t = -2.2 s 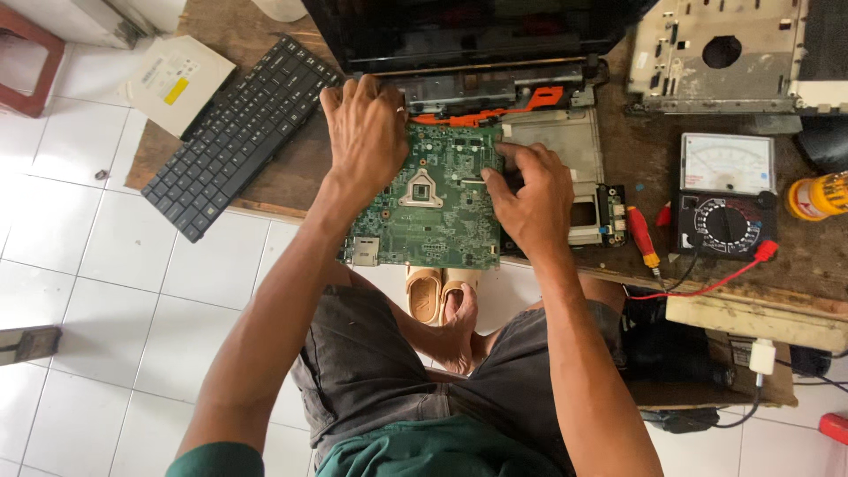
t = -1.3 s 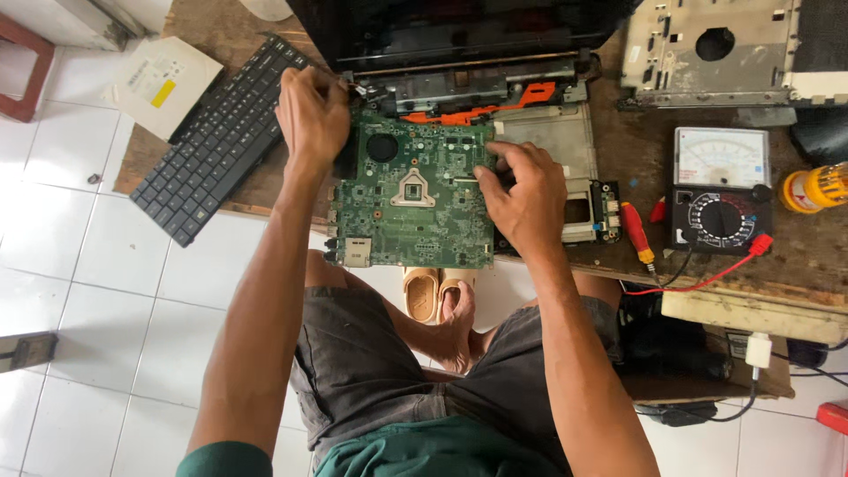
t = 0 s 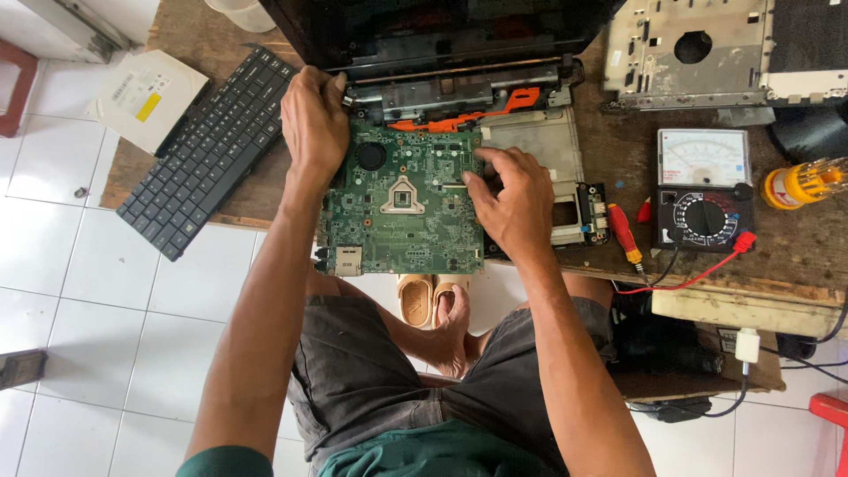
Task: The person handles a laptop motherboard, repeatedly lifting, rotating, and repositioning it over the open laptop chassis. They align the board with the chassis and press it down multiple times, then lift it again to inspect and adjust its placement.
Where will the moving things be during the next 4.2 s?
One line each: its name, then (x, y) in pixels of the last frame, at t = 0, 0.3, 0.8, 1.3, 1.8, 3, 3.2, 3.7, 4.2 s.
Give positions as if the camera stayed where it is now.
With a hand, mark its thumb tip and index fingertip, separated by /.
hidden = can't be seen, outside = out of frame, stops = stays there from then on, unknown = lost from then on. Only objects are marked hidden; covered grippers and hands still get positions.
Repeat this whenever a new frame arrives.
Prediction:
green laptop motherboard: (404, 201) (403, 200) (406, 199) (404, 200) (405, 199) (415, 191) (421, 190) (410, 185) (411, 185)
left hand: (338, 76)/(331, 91) (325, 73)/(322, 99) (284, 77)/(289, 100) (323, 104)/(325, 103) (332, 104)/(315, 104) (366, 274)/(326, 233) (378, 278)/(339, 240) (370, 268)/(333, 234) (372, 270)/(333, 229)
right hand: (466, 176)/(476, 153) (467, 176)/(475, 153) (466, 176)/(475, 154) (466, 175)/(475, 152) (467, 175)/(474, 153) (489, 160)/(498, 163) (501, 161)/(505, 153) (481, 160)/(488, 143) (477, 169)/(488, 148)

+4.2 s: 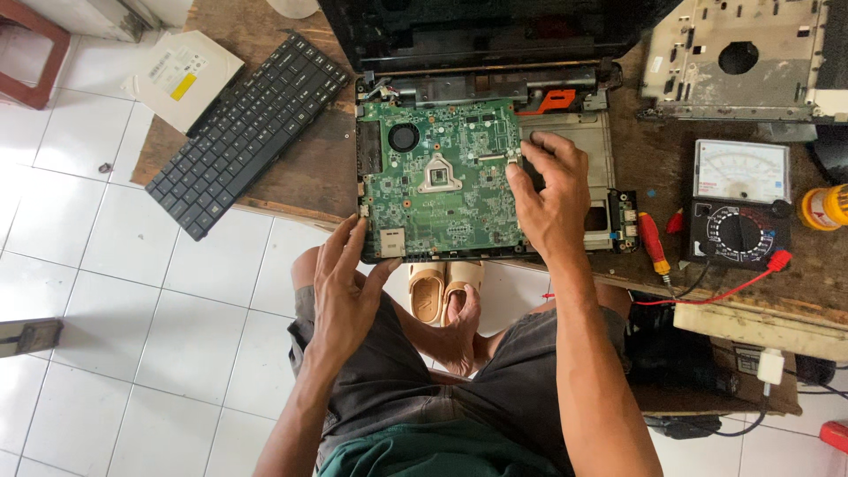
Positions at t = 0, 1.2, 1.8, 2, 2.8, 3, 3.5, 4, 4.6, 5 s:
left hand: (396, 263)/(360, 219) (504, 220)/(505, 174) (508, 224)/(504, 176) (530, 253)/(537, 188) (521, 249)/(554, 204) (505, 238)/(509, 194) (398, 249)/(345, 215) (394, 259)/(350, 220) stops
right hand: (508, 168)/(521, 147) (540, 159)/(542, 141) (546, 206)/(547, 185) (542, 211)/(545, 190) (550, 205)/(543, 187) (548, 206)/(544, 188) (512, 164)/(524, 142) (511, 163)/(516, 147) (513, 161)/(514, 141) (517, 163)/(516, 152)

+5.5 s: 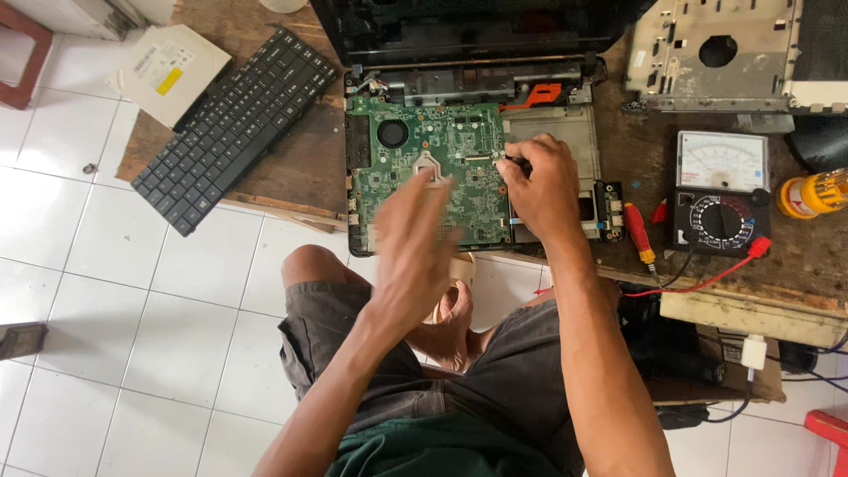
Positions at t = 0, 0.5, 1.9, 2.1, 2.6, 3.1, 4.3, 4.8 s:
left hand: (462, 223)/(455, 181) (503, 243)/(487, 186) (477, 245)/(490, 199) (480, 251)/(490, 208) (485, 263)/(486, 209) (449, 205)/(426, 151) (383, 123)/(334, 94) (371, 110)/(341, 89)
right hand: (501, 159)/(507, 148) (504, 157)/(506, 133) (511, 227)/(516, 216) (534, 223)/(538, 218) (527, 190)/(527, 172) (456, 178)/(463, 143) (455, 175)/(459, 142) (415, 184)/(426, 146)

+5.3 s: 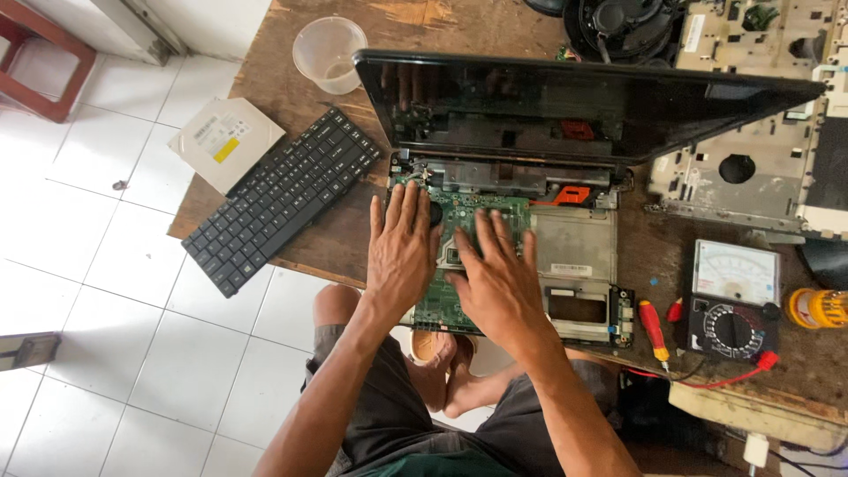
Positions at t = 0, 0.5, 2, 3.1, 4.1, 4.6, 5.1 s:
left hand: (442, 229)/(426, 195) (446, 231)/(426, 193) (448, 288)/(449, 247) (512, 299)/(512, 254) (520, 302)/(522, 253) (518, 304)/(520, 255) (506, 278)/(498, 231)
right hand: (444, 276)/(456, 233) (448, 287)/(450, 248) (490, 298)/(490, 276) (533, 311)/(531, 282) (528, 310)/(530, 281) stops

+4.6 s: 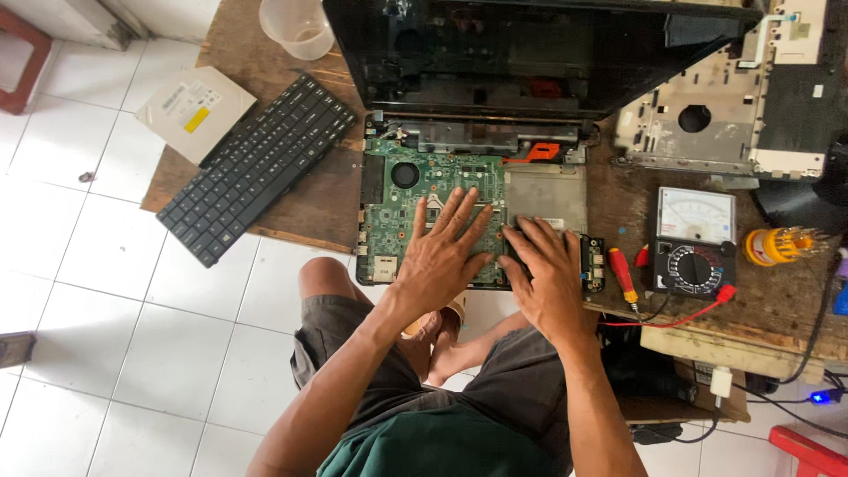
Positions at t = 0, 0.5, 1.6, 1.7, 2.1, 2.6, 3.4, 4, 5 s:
left hand: (494, 256)/(494, 209) (482, 233)/(473, 187) (481, 230)/(473, 186) (482, 230)/(473, 186) (482, 232)/(473, 188) (482, 232)/(473, 186) (478, 229)/(464, 186) (474, 228)/(458, 180) (401, 174)/(382, 140)
right hand: (499, 260)/(502, 230) (500, 257)/(503, 228) (490, 226)/(492, 199) stops

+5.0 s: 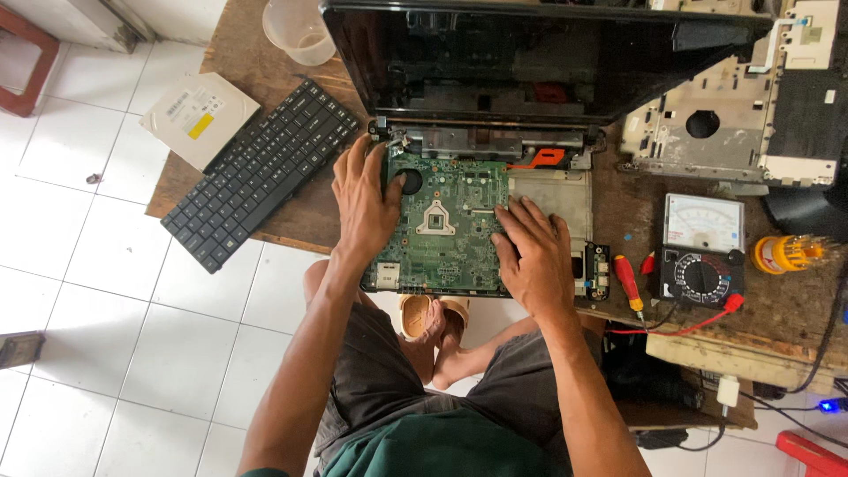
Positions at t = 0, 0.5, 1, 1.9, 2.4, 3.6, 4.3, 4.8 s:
left hand: (403, 181)/(384, 147) (379, 182)/(380, 154) (399, 157)/(399, 131) (388, 160)/(387, 146) (397, 163)/(398, 156) (390, 166)/(394, 151) (467, 288)/(438, 207) (379, 264)/(359, 243)
right hand: (491, 234)/(494, 208) (492, 234)/(495, 208) (493, 235)/(494, 208) (491, 234)/(493, 208) (491, 232)/(493, 207) (487, 196)/(495, 174) (504, 218)/(510, 208) (503, 220)/(509, 209)

